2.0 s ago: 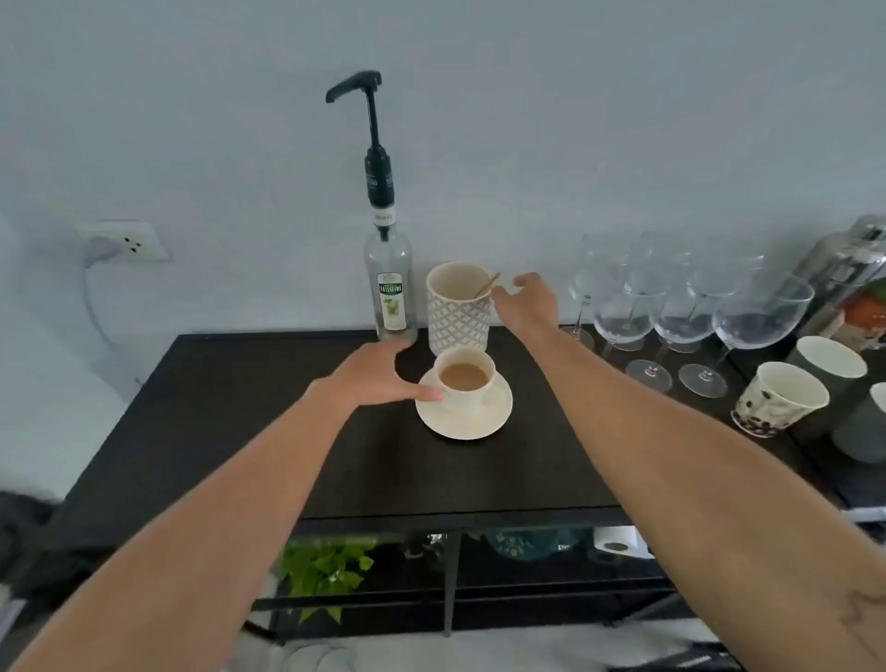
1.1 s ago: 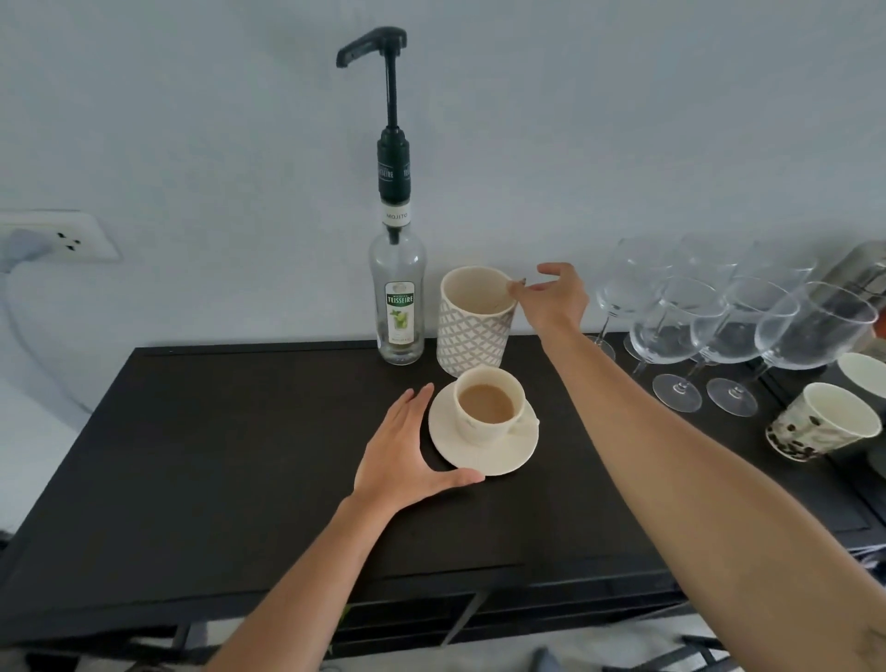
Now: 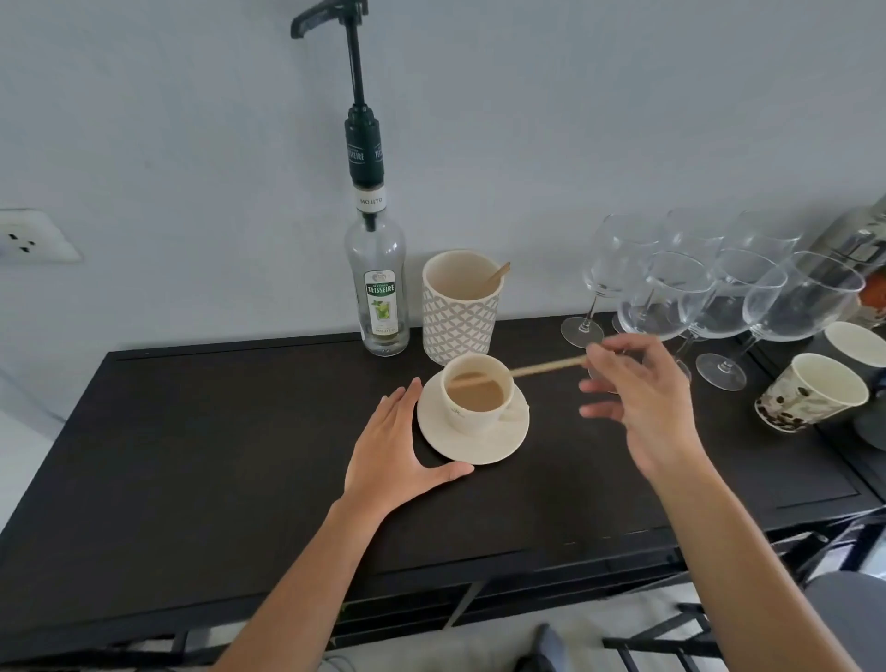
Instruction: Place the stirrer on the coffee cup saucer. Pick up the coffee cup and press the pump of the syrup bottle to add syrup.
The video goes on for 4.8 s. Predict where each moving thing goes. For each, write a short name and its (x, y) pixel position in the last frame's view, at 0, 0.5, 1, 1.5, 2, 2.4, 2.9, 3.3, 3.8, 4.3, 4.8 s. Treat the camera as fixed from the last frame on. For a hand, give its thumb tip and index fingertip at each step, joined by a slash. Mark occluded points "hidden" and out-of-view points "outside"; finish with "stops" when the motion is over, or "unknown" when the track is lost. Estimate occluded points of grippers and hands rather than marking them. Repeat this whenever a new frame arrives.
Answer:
wooden stirrer: (523, 371) (501, 432) (481, 435) (474, 431) (471, 427) (371, 416) stops
white coffee cup: (476, 395) (476, 395) (476, 395) (476, 395) (476, 395) (476, 395) (458, 398) (405, 395) (391, 383) stops
white saucer: (473, 417) (473, 417) (473, 417) (473, 417) (473, 417) (473, 416) (454, 421) (405, 418) (390, 404) stops
left hand: (475, 463)/(416, 376) (476, 466)/(419, 377) (476, 466)/(418, 377) (476, 466)/(418, 376) (475, 465)/(418, 377) (474, 458)/(420, 376) (452, 460)/(402, 385) (399, 457)/(352, 383) (386, 442)/(339, 369) (395, 431)/(331, 357) (414, 406)/(366, 355)
right hand: (592, 350)/(602, 347) (560, 411)/(570, 413) (533, 410)/(548, 411) (523, 427)/(534, 422) (527, 421)/(539, 409) (506, 456)/(536, 364) (480, 457)/(512, 352) (430, 454)/(459, 353) (414, 438)/(444, 348) (418, 435)/(442, 356) (448, 400)/(462, 361)

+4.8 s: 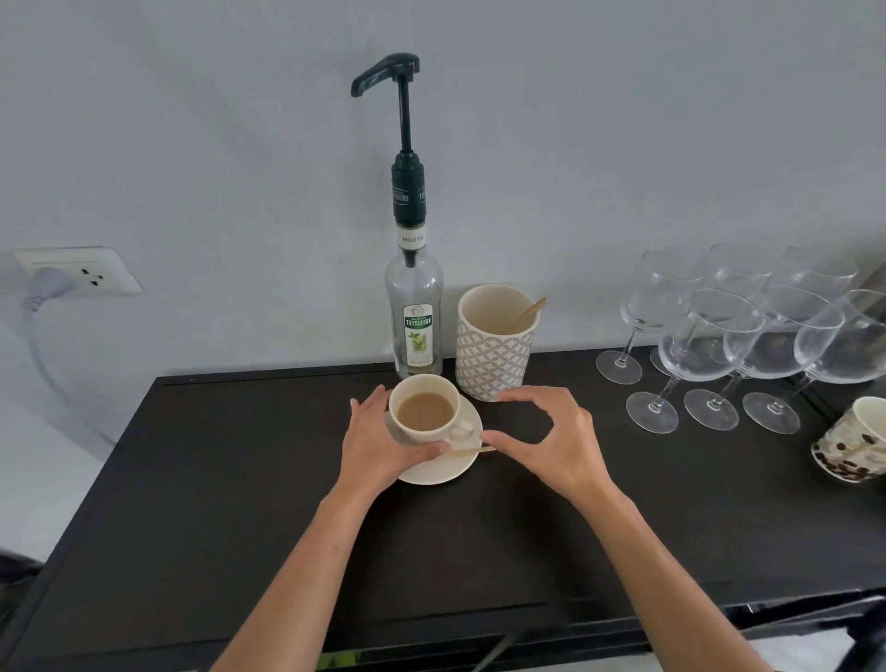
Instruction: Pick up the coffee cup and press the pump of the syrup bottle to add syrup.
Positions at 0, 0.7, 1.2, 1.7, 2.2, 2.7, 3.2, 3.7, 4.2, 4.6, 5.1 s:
white coffee cup: (425, 413) (389, 309) (351, 160) (360, 160) (364, 161) (363, 159) (360, 166) (363, 168) (355, 179) stops
left hand: (448, 441)/(400, 387) (422, 333)/(374, 294) (388, 159)/(326, 140) (396, 159)/(336, 140) (398, 160)/(340, 148) (398, 157)/(338, 147) (396, 168)/(336, 150) (399, 172)/(337, 154) (389, 184)/(325, 162) stops
right hand: (484, 437)/(498, 397) (408, 126)/(397, 88) (397, 74)/(361, 75) (397, 82)/(364, 81) (402, 65)/(364, 76) (402, 69)/(363, 70) (397, 66)/(360, 77) (400, 67)/(361, 73) (400, 64)/(362, 71) (401, 70)/(363, 75) (395, 53)/(357, 68)

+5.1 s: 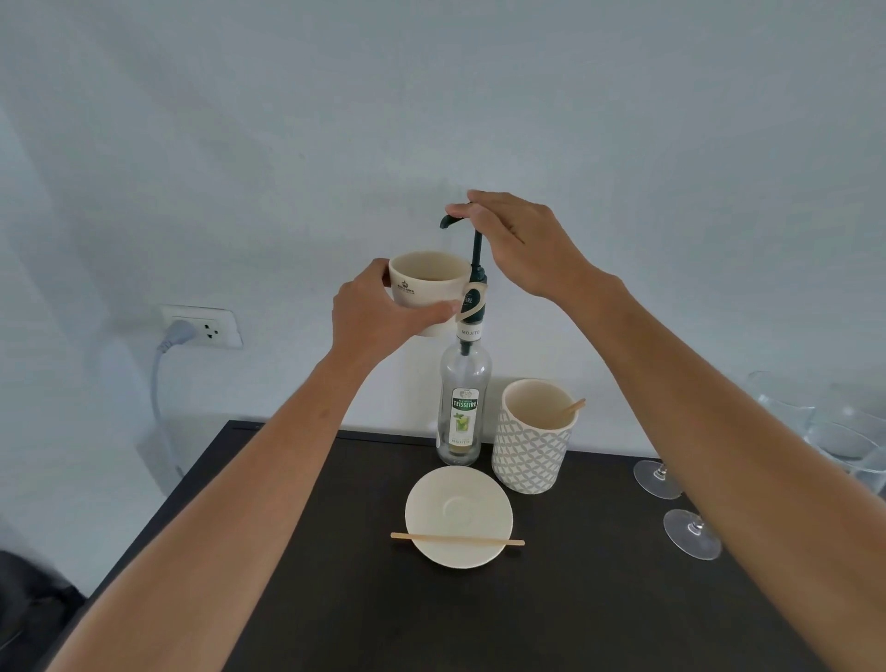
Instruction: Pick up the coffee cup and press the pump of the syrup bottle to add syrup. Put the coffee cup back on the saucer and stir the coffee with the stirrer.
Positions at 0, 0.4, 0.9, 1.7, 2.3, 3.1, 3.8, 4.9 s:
white coffee cup: (429, 290) (438, 289) (436, 290) (434, 296) (435, 295) (436, 291) (431, 361) (457, 487)
left hand: (457, 299)/(409, 271) (464, 298)/(415, 269) (464, 301)/(417, 269) (460, 305)/(415, 274) (461, 304)/(416, 276) (461, 302)/(414, 273) (458, 383)/(411, 339) (483, 514)/(440, 464)
right hand: (479, 206)/(449, 211) (479, 211)/(449, 212) (480, 213)/(453, 209) (478, 207)/(446, 209) (479, 211)/(449, 210) (475, 211)/(446, 209) (496, 352)/(496, 311) (510, 471)/(510, 447)

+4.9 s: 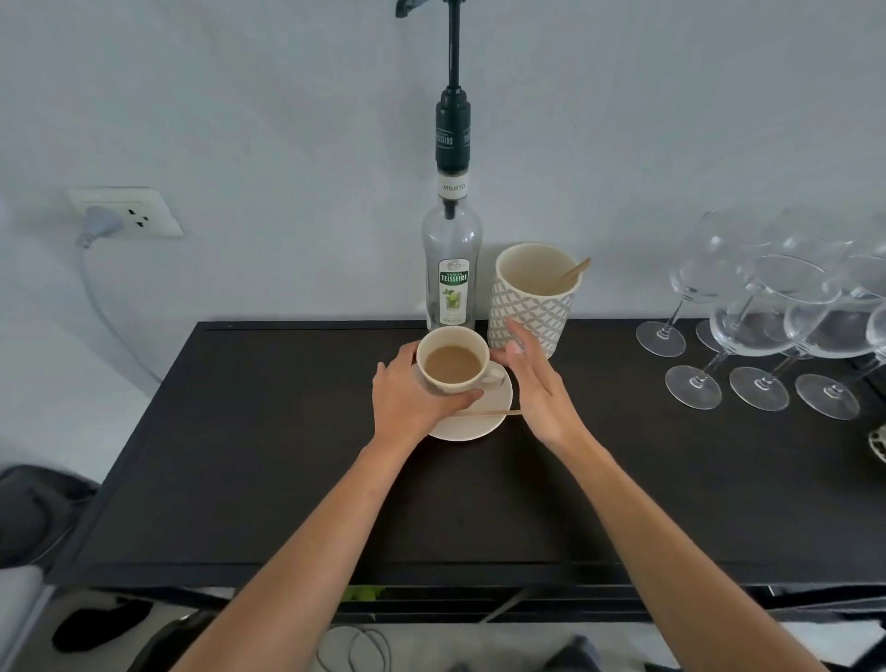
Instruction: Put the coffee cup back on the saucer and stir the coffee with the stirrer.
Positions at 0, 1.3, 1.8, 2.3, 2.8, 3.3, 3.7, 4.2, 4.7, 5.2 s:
wooden stirrer: (468, 413) (453, 369) (496, 317) (485, 341) (450, 320) (442, 321) (451, 320) (466, 330) (455, 322) (441, 336)
left hand: (482, 389)/(433, 345) (427, 425)/(375, 347) (475, 448)/(420, 346) (470, 440)/(421, 347) (467, 436)/(421, 343) (455, 399)/(421, 351) (453, 401)/(425, 360) stops
right hand: (509, 343)/(508, 319) (507, 349)/(507, 349) (536, 300)/(550, 313) (495, 306)/(505, 305) (450, 302)/(471, 296) (445, 297)/(462, 293) (456, 298)/(472, 295) (462, 298)/(477, 295) (456, 294)/(471, 292) (443, 306)/(460, 304)

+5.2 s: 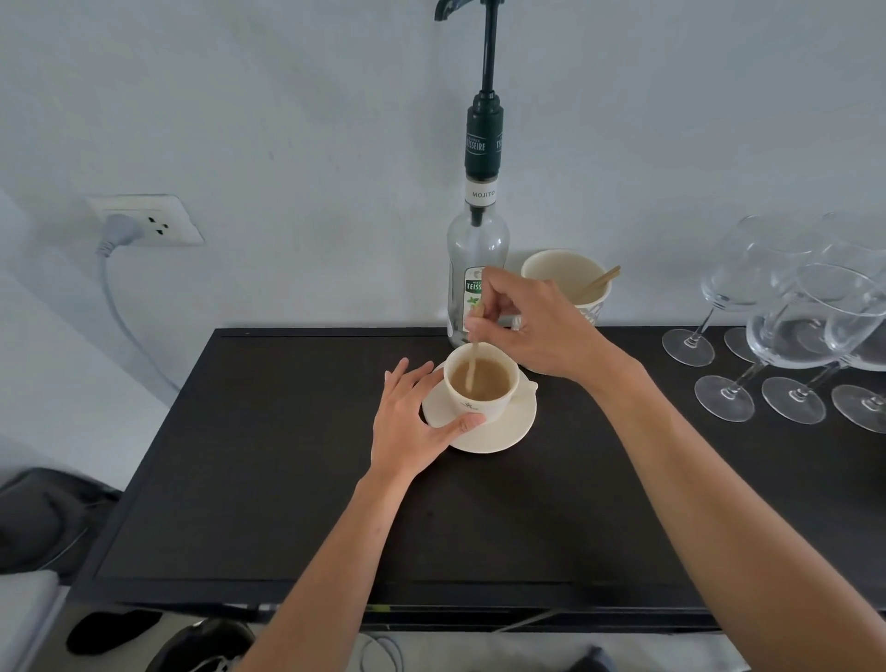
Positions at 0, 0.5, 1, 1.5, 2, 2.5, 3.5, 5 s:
wooden stirrer: (475, 351) (493, 337) (466, 339) (495, 337) (475, 349) (487, 331) (489, 347) (487, 353)
right hand: (472, 318)/(492, 316) (483, 302)/(497, 301) (467, 311)/(486, 310) (484, 297)/(496, 297) (470, 316)/(488, 313) (479, 298)/(495, 297) (474, 306)/(494, 304) (478, 311)/(497, 311)

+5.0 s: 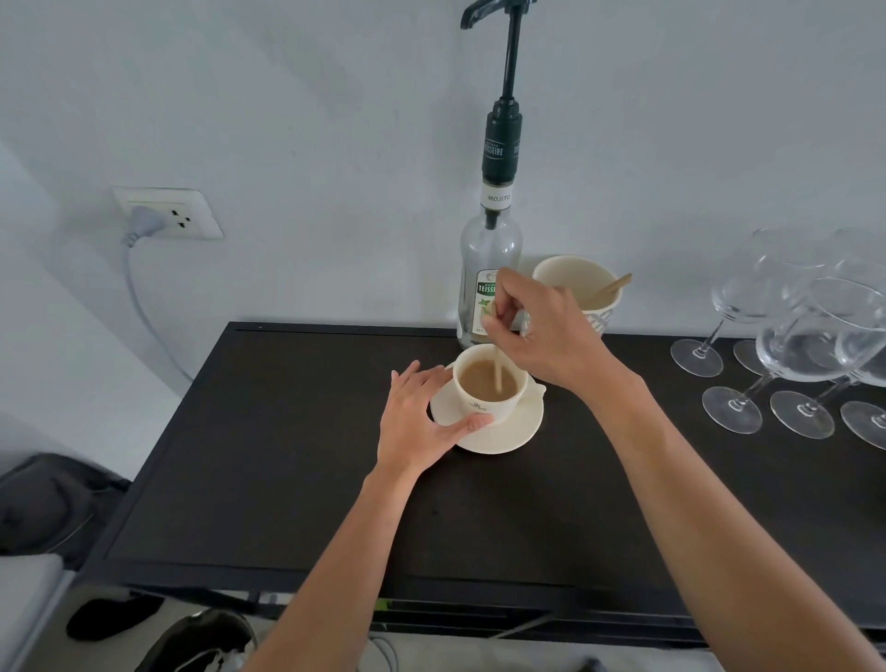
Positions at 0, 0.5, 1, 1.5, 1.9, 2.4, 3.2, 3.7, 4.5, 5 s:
wooden stirrer: (497, 353) (504, 340) (480, 339) (493, 351) (477, 339) (493, 351) (502, 350) (503, 321) (503, 334) (504, 325)
left hand: (487, 414)/(452, 370) (487, 414)/(454, 370) (487, 414)/(452, 370) (487, 413)/(453, 369) (487, 413)/(454, 369) (487, 413)/(454, 368) (488, 413)/(454, 369) (487, 413)/(453, 370) (489, 414)/(453, 371) (447, 419)/(394, 376)
right hand: (489, 312)/(509, 313) (497, 305)/(513, 307) (483, 310)/(507, 313) (489, 307)/(511, 310) (479, 307)/(504, 313) (485, 309)/(505, 313) (489, 309)/(508, 313) (508, 278)/(528, 288) (510, 288)/(532, 299) (522, 285)/(543, 296)

